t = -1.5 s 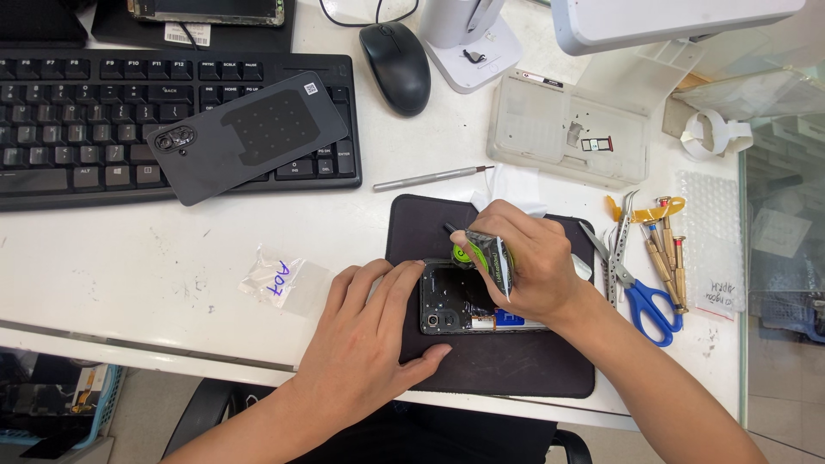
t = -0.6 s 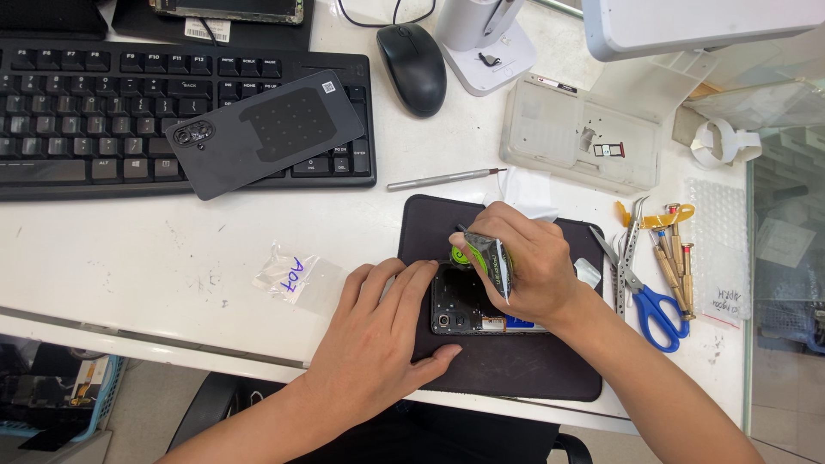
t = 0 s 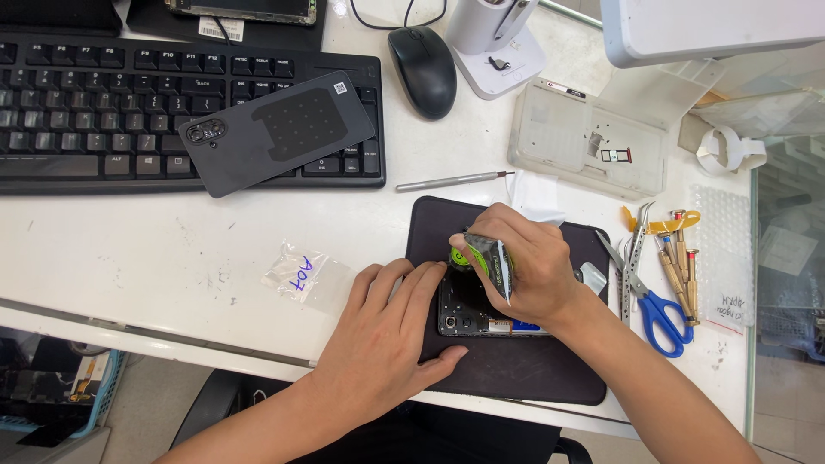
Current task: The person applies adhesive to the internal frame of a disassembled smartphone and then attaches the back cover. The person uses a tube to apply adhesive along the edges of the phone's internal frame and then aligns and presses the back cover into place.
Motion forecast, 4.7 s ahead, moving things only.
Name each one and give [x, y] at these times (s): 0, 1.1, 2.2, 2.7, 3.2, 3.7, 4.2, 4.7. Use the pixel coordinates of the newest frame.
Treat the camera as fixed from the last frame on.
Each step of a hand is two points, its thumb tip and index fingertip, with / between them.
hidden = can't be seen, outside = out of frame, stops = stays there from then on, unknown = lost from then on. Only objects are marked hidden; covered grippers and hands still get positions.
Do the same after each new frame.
green and black glue tube: [481, 260] [482, 257] [513, 256] [526, 259] [544, 262] [564, 263] [585, 265] [645, 272]
smartphone body: [492, 309] [492, 310] [497, 300] [498, 299] [497, 298] [496, 297] [492, 297] [485, 293]
left hand: [459, 358]/[433, 271] [459, 355]/[429, 267] [458, 352]/[431, 259] stops
right hand: [453, 243]/[467, 238] [457, 243]/[466, 237] [487, 242]/[498, 242] [504, 241]/[517, 245] [519, 244]/[530, 248] [539, 245]/[552, 249] [560, 245]/[573, 251] [617, 249]/[633, 256]

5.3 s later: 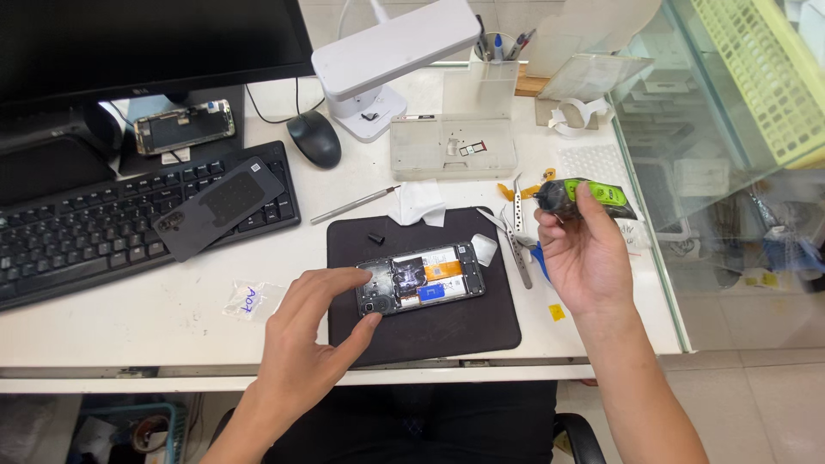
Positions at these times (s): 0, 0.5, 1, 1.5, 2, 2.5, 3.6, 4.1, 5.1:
green and black glue tube: [586, 198] [335, 308] [311, 261] [344, 260] [358, 270] [345, 286] [303, 291] [313, 295] [329, 295]
white wiping cloth: [420, 202] [420, 202] [407, 207] [372, 220] [379, 251] [419, 178] [417, 207] [425, 202] [425, 202]
left hand: [374, 320]/[362, 279] [312, 299]/[341, 275] [325, 273]/[334, 264] [362, 272]/[352, 246] [371, 290]/[359, 255] [356, 307]/[342, 272] [322, 299]/[323, 279] [330, 302]/[331, 281] [346, 307]/[347, 281]
right hand: [589, 188]/[569, 190] [355, 312]/[337, 296] [422, 213]/[407, 198] [396, 220]/[378, 206] [396, 247]/[380, 235] [436, 190]/[431, 177] [423, 200]/[413, 189] [366, 244]/[360, 228] [360, 242]/[354, 243]

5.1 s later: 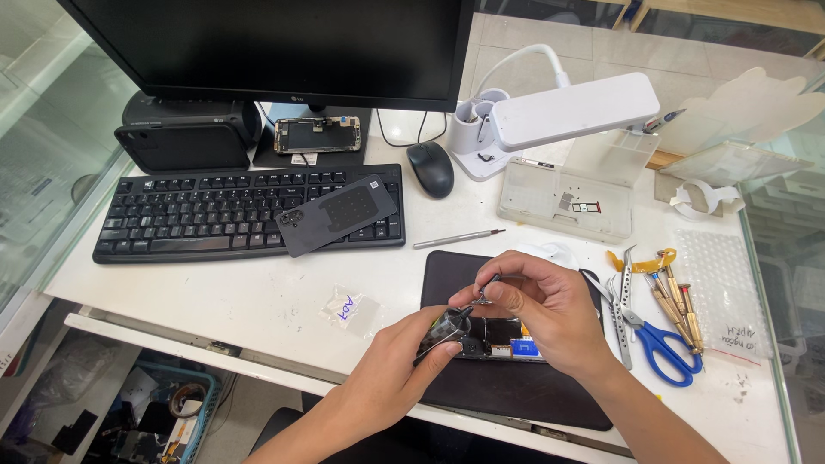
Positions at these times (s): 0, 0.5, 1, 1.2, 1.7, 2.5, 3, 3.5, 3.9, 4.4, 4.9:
green and black glue tube: [445, 330] [446, 329] [452, 335] [451, 306] [474, 279] [478, 248] stops
small black tube cap: [491, 282] [491, 283] [495, 279] [496, 278] [499, 274] [518, 249] [525, 248] stops
dark phone back cover: [335, 215] [335, 215] [335, 215] [335, 215] [335, 215] [344, 212] [351, 217] [487, 349] [521, 325] [520, 326] [513, 328]
smartphone body: [500, 339] [500, 339] [500, 339] [500, 339] [500, 339] [500, 339] [500, 339] [500, 339] [509, 334] [520, 328] [513, 331]
left hand: [458, 346]/[455, 318] [458, 346]/[456, 316] [459, 358]/[455, 311] [454, 333]/[451, 285] [473, 303]/[473, 261] [325, 266]/[304, 195] [332, 263]/[318, 203] [473, 350]/[493, 323] [471, 310]/[479, 258] [476, 365]/[479, 291] [470, 364]/[469, 288]
right hand: [490, 287]/[479, 285] [490, 290]/[478, 286] [468, 315]/[476, 316] [476, 302]/[486, 298] [509, 275]/[513, 282] [524, 238]/[532, 249] [560, 230]/[563, 216] [547, 340]/[537, 317] [565, 369]/[566, 289] [546, 379]/[546, 294] [542, 382]/[540, 301]

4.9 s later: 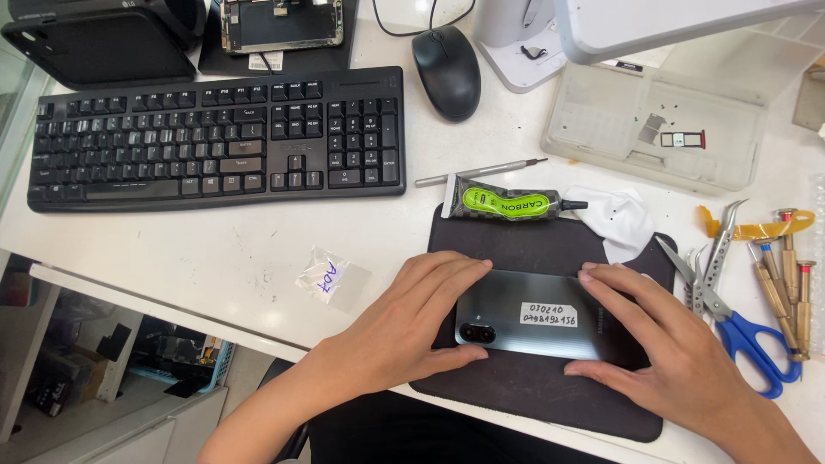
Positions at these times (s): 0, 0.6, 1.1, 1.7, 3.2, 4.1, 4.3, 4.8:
dark phone back cover: [541, 316] [540, 311] [545, 306] [545, 307] [556, 311] [557, 315] [564, 317] [580, 320]
smartphone body: [541, 318] [543, 318] [541, 314] [539, 317] [544, 315] [547, 314] [553, 314] [560, 316]
left hand: [480, 361]/[486, 265] [480, 361]/[486, 268] [480, 361]/[483, 274] [482, 364]/[492, 304] [505, 361]/[522, 317] [538, 354]/[534, 318] [547, 354]/[544, 311] [546, 355]/[568, 303]
right hand: [571, 375]/[584, 278] [577, 375]/[584, 282] [569, 373]/[588, 282] [570, 377]/[584, 315] [580, 369]/[576, 295] [557, 350]/[571, 287] [558, 347]/[568, 294] [554, 370]/[569, 341]

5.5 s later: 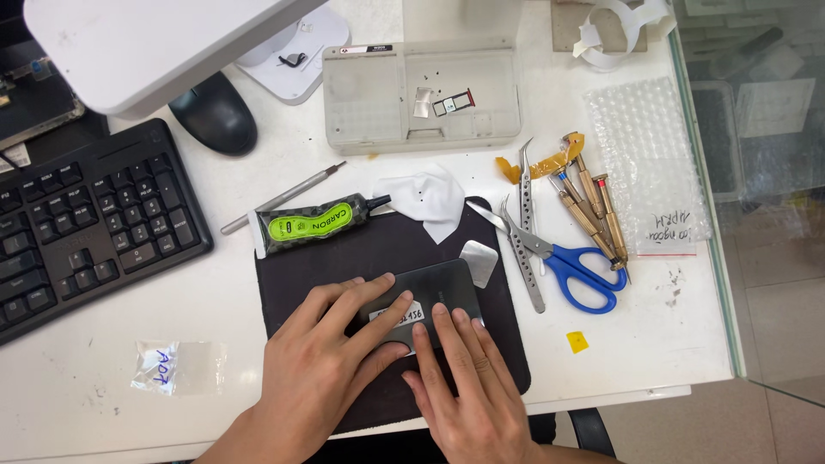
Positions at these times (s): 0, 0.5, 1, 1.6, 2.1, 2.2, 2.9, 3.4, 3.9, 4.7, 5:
dark phone back cover: [400, 313] [398, 313] [399, 317] [397, 315] [395, 318] [395, 318] [396, 317] [398, 319] [395, 319] [404, 364] [404, 385]
smartphone body: [400, 313] [398, 313] [399, 317] [397, 315] [395, 318] [395, 318] [396, 317] [398, 319] [395, 319] [404, 364] [404, 385]
left hand: [403, 350]/[405, 296] [404, 353]/[402, 296] [366, 370]/[377, 301] [345, 368]/[378, 322] [344, 367]/[374, 315] [344, 366]/[374, 314] [347, 370]/[378, 315] [339, 393]/[373, 322] [341, 394]/[371, 310] [350, 429]/[368, 358] [359, 444]/[368, 389]
right hand: [406, 376]/[421, 330] [391, 377]/[427, 297] [408, 365]/[392, 309] [407, 365]/[396, 317] [379, 377]/[394, 315] [379, 376]/[398, 313] [387, 372]/[413, 299] [392, 416]/[371, 352] [397, 419]/[388, 347] [430, 437]/[427, 380] [443, 423]/[426, 406]

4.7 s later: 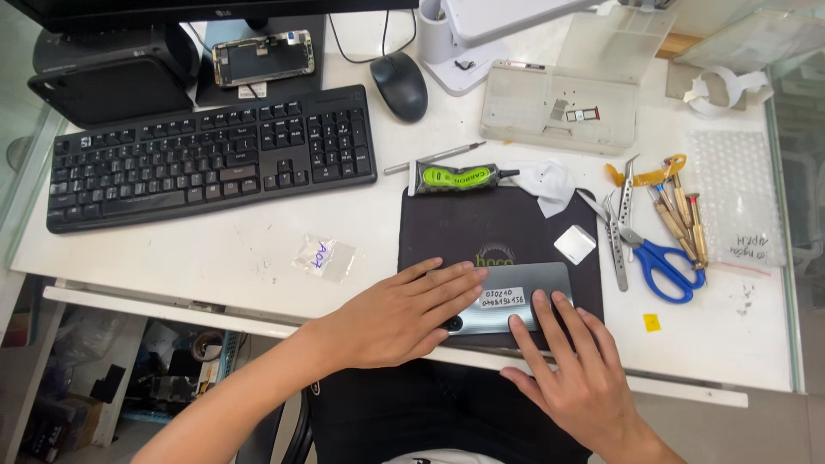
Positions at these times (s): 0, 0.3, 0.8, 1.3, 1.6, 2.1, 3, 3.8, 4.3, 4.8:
dark phone back cover: [500, 298] [493, 317] [491, 348] outside outside outside hidden hidden hidden hidden
smartphone body: [500, 298] [493, 317] [491, 350] outside outside outside outside hidden hidden hidden
left hand: [446, 337]/[477, 283] [445, 357]/[469, 308] [455, 369]/[468, 349] outside outside outside outside unknown
right hand: [504, 367]/[515, 316] [516, 361]/[508, 339] [526, 378]/[522, 358] outside outside outside outside unknown

